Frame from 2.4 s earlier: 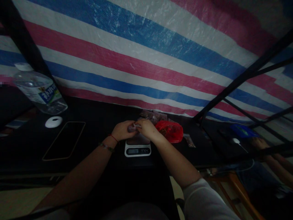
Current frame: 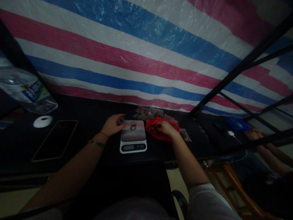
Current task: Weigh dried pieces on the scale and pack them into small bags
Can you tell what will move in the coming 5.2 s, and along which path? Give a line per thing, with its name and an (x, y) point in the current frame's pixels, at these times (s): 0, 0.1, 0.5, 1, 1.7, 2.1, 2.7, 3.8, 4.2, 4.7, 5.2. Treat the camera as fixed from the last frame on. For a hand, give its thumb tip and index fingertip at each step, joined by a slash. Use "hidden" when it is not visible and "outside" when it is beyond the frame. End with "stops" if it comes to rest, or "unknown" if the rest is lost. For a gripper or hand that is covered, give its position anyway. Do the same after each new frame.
dried brown piece: hidden hidden (154, 125) (134, 122) (132, 122) (132, 125) (132, 125) (132, 125) (132, 125) (132, 125) hidden
dried brown piece: hidden hidden hidden hidden hidden hidden hidden hidden (154, 126) (148, 127) (131, 125)
left hand: (125, 124)/(125, 116) (125, 124)/(125, 116) (125, 124)/(125, 116) (126, 127)/(128, 119) (127, 127)/(128, 119) (127, 126)/(127, 119) (127, 127)/(128, 120) stops
right hand: (158, 129)/(155, 128) (157, 129)/(154, 128) (156, 127)/(152, 126) (134, 125)/(131, 124) (132, 124)/(128, 122) (139, 120)/(135, 121) (160, 130)/(157, 130) (154, 129)/(150, 127) (156, 128)/(152, 128) (150, 129)/(146, 128) (132, 126)/(130, 127)

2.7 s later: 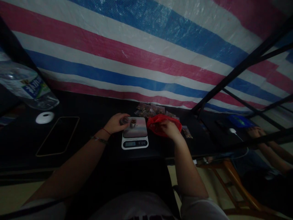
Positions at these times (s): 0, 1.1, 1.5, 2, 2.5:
dried brown piece: hidden hidden (156, 123) (150, 124) (133, 121)
right hand: (162, 127)/(159, 127) (155, 126)/(151, 123) (157, 125)/(154, 124) (152, 126)/(147, 125) (134, 123)/(132, 124)

